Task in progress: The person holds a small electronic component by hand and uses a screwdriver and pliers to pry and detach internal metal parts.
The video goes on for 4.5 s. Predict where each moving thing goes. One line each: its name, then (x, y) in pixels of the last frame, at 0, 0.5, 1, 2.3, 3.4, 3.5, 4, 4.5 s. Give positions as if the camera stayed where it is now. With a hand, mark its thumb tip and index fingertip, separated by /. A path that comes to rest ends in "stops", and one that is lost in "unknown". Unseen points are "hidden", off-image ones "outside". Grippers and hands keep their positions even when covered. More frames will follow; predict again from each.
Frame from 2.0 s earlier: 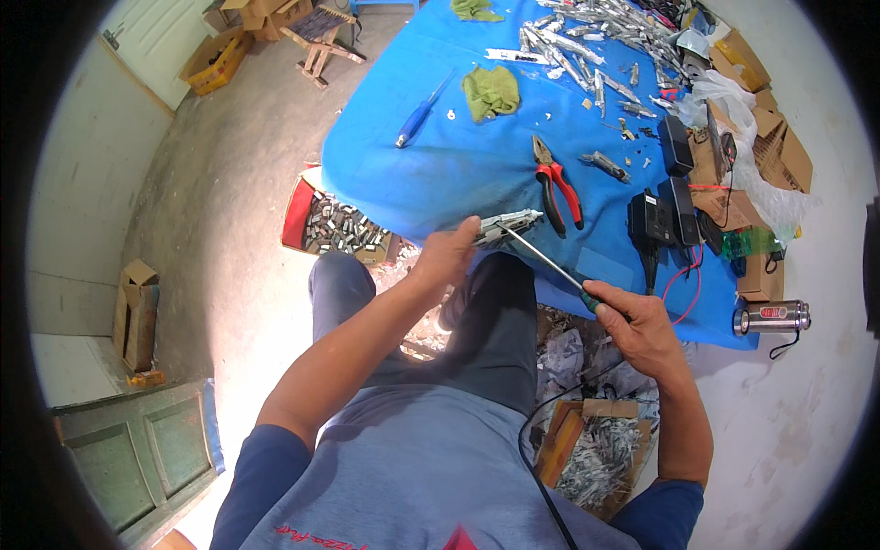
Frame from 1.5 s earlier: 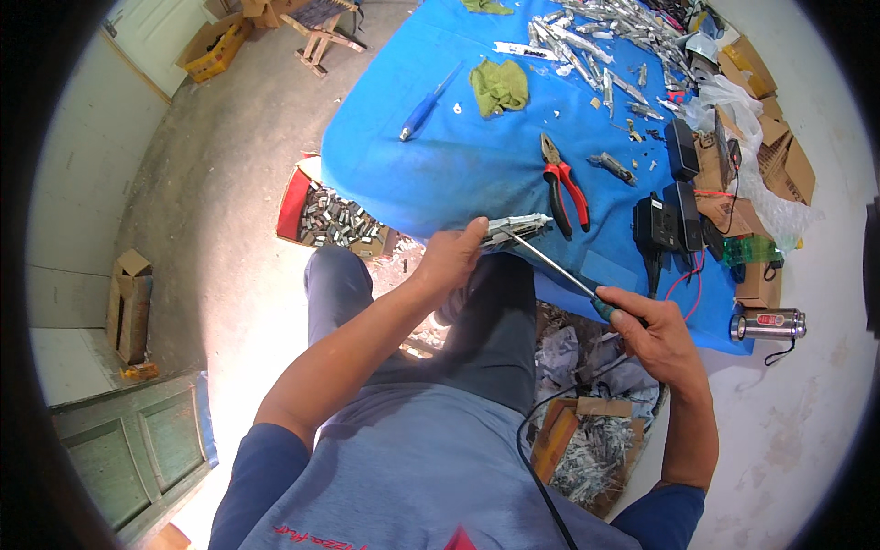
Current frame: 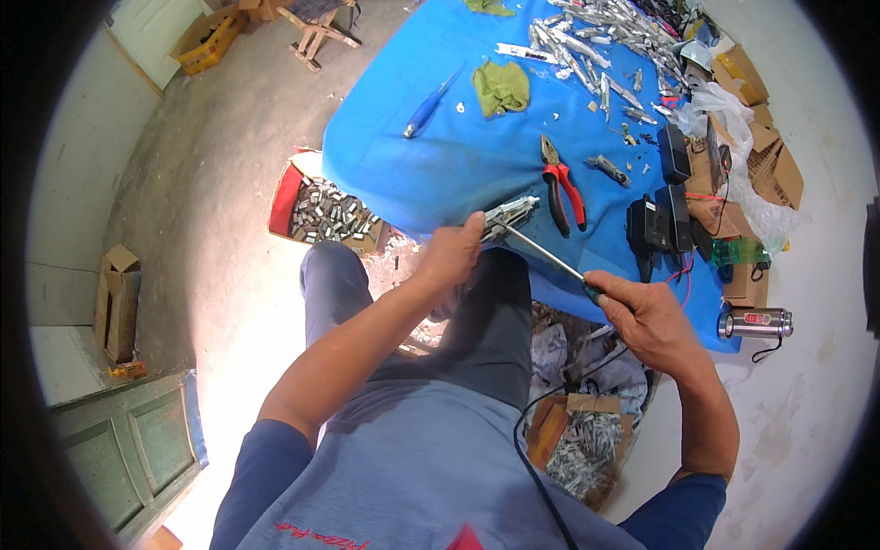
green-handled screwdriver: (569, 271) (553, 280) (558, 274) (586, 169) (581, 177) stops
small metal electronic component: (503, 217) (501, 215) (500, 214) (500, 227) (504, 263) (505, 275) (495, 355) (510, 390)
silver metal strip of the component: hidden hidden hidden hidden hidden hidden (514, 359) (524, 401)
left hand: (482, 212)/(469, 252) (477, 206)/(465, 248) (476, 211)/(471, 257) (468, 225)/(464, 253) (481, 245)/(501, 281) (491, 263)/(504, 292) (494, 357)/(480, 383) (514, 397)/(500, 409)
right hand: (605, 302)/(594, 278) (587, 314)/(579, 294) (590, 306)/(581, 285) (595, 206)/(613, 193) (507, 279)/(503, 263) (507, 289)/(508, 270) (514, 377)/(512, 351) (524, 408)/(522, 392)

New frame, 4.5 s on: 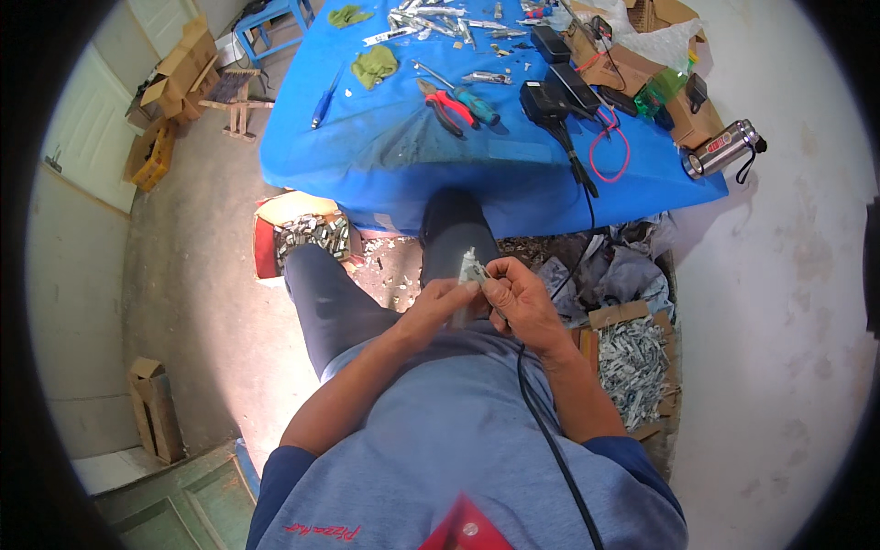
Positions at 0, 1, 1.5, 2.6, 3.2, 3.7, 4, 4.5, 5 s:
small metal electronic component: (469, 278) (480, 288) (481, 285) (488, 314) (489, 317) (488, 309) (490, 302) (488, 310) (494, 327)
silver metal strip of the component: (487, 282) (505, 317) (508, 288) hidden (528, 322) (537, 302) (532, 286) (554, 273) (570, 279)
left hand: (474, 281)/(476, 308) (487, 298)/(484, 322) (492, 303)/(488, 317) (503, 328)/(493, 334) (491, 327)/(477, 320) (498, 320)/(481, 319) (504, 311)/(483, 314) (505, 323)/(483, 336) (500, 337)/(489, 323)
right hand: (486, 286)/(484, 278) (494, 295)/(489, 281) (506, 298)/(507, 255) (513, 308)/(503, 290) (510, 329)/(522, 325) (516, 306)/(518, 296) (512, 286)/(510, 266) (516, 307)/(522, 299) (519, 332)/(537, 322)

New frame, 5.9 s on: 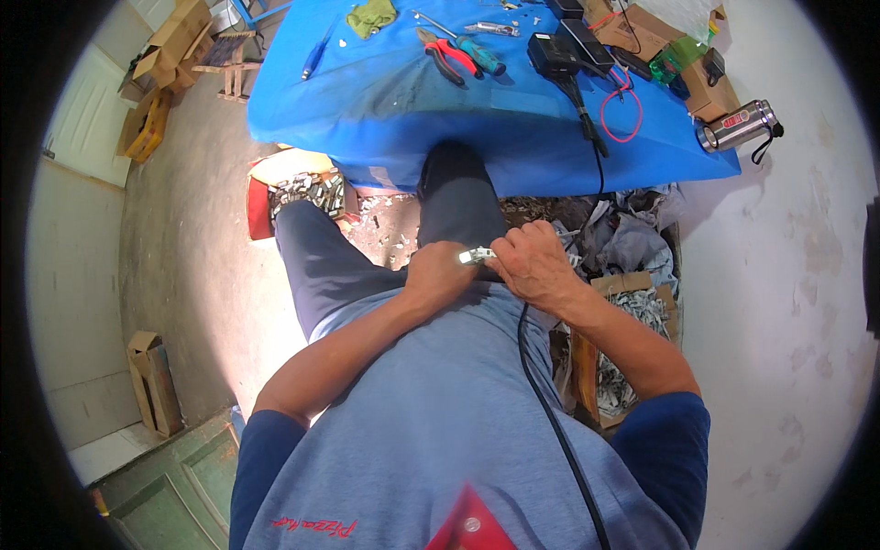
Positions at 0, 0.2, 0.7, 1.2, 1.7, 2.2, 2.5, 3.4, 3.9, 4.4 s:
small metal electronic component: (472, 256) (465, 251) (441, 238) (435, 230) (437, 241) (451, 222) (438, 232) (445, 241) (453, 244) (454, 246)
silver metal strip of the component: hidden hidden hidden hidden (489, 242) (468, 215) (550, 237) hidden hidden hidden
left hand: (472, 261)/(461, 263) (465, 256)/(453, 259) (441, 243)/(428, 247) (437, 235)/(423, 241) (440, 244)/(429, 245) (461, 229)/(446, 240) (447, 234)/(437, 242) (464, 246)/(453, 251) (467, 253)/(457, 261) (471, 252)/(461, 261)
right hand: (493, 262)/(506, 257) (483, 259)/(496, 255) (457, 244)/(468, 241) (447, 232)/(461, 235) (458, 246)/(467, 244) (469, 218)/(470, 230) (552, 246)/(555, 242) (454, 227)/(451, 225) (468, 227)/(463, 224) (464, 230)/(463, 244)

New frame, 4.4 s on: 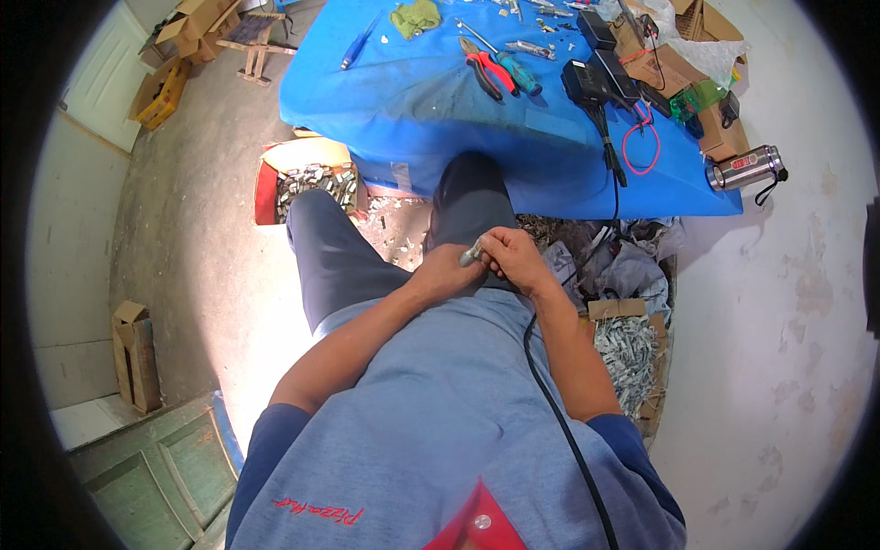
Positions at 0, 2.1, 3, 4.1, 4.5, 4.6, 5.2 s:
red and black pliers: (484, 65) (482, 64) (520, 251) (481, 256) (487, 258) (487, 261) (506, 254)
small metal electronic component: (470, 254) (445, 244) (449, 239) (454, 239) (456, 241) stops
left hand: (486, 263)/(474, 270) (461, 247)/(453, 262) (468, 240)/(462, 252) (463, 242)/(458, 244) (467, 245)/(461, 251) (466, 246)/(459, 254) (474, 251)/(467, 265)
right hand: (483, 240)/(480, 254) (475, 79)/(502, 71) (525, 289)/(502, 261) (504, 283)/(508, 268) (507, 284)/(510, 266) (507, 287)/(507, 270) (525, 286)/(514, 253)

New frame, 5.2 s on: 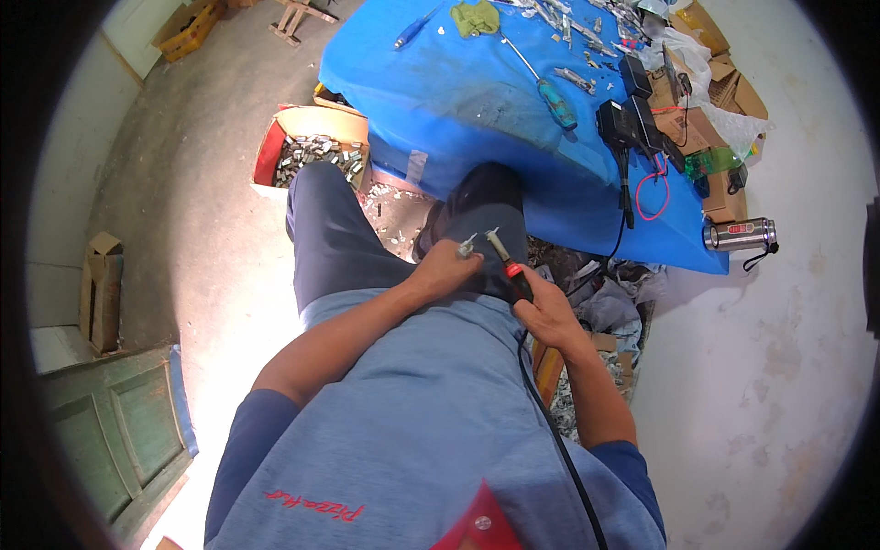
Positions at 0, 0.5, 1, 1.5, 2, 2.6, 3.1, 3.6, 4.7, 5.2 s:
red and black pliers: (513, 268) (505, 264) (509, 276) (511, 307) (509, 271) (510, 299) (516, 295) (522, 327) (506, 288) (505, 279)
small metal electronic component: (466, 247) (467, 254) (469, 262) (474, 279) (469, 259) (471, 273) (471, 275) (471, 303) (466, 265) (470, 263)
left hand: (478, 258)/(467, 270) (487, 273)/(484, 278) (487, 277)/(477, 284) (480, 290)/(478, 289) (486, 276)/(469, 287) (487, 291)/(480, 298) (485, 299)/(476, 306) (481, 309)/(471, 306) (477, 268)/(463, 274) (480, 272)/(466, 277)
right hand: (522, 302)/(516, 268) (524, 293)/(514, 251) (528, 302)/(514, 274) (526, 336)/(503, 319) (517, 290)/(520, 253) (528, 336)/(500, 313) (539, 326)/(512, 291) (542, 356)/(520, 343) (518, 327)/(524, 279) (518, 313)/(523, 269)

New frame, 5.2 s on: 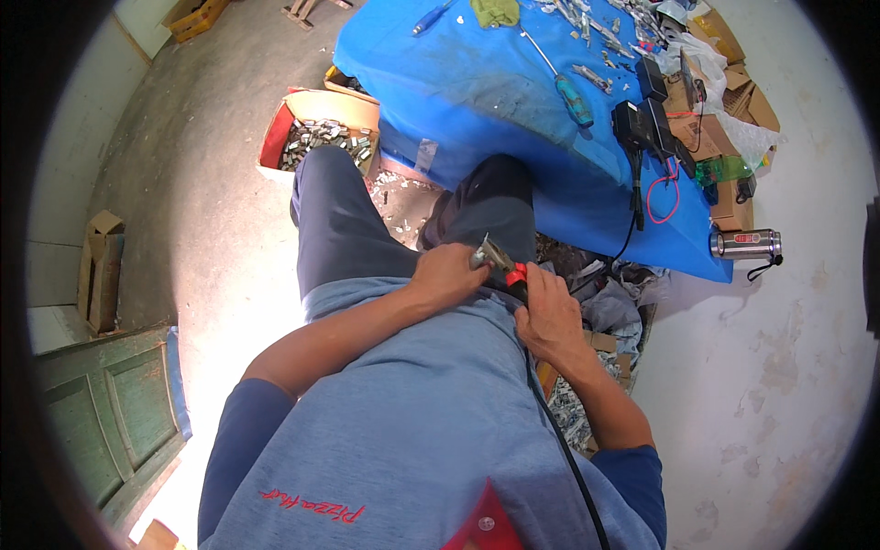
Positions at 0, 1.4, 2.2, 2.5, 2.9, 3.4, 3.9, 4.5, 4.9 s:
red and black pliers: (514, 274) (515, 274) (518, 274) (515, 276) (512, 284) (516, 297) (511, 270) (514, 285) (513, 279)
right hand: (525, 309)/(533, 264) (526, 307)/(533, 271) (528, 308)/(535, 271) (527, 307)/(532, 279) (521, 312)/(514, 301) (530, 324)/(506, 310) (517, 299)/(519, 267) (523, 320)/(505, 296) (521, 316)/(518, 276)

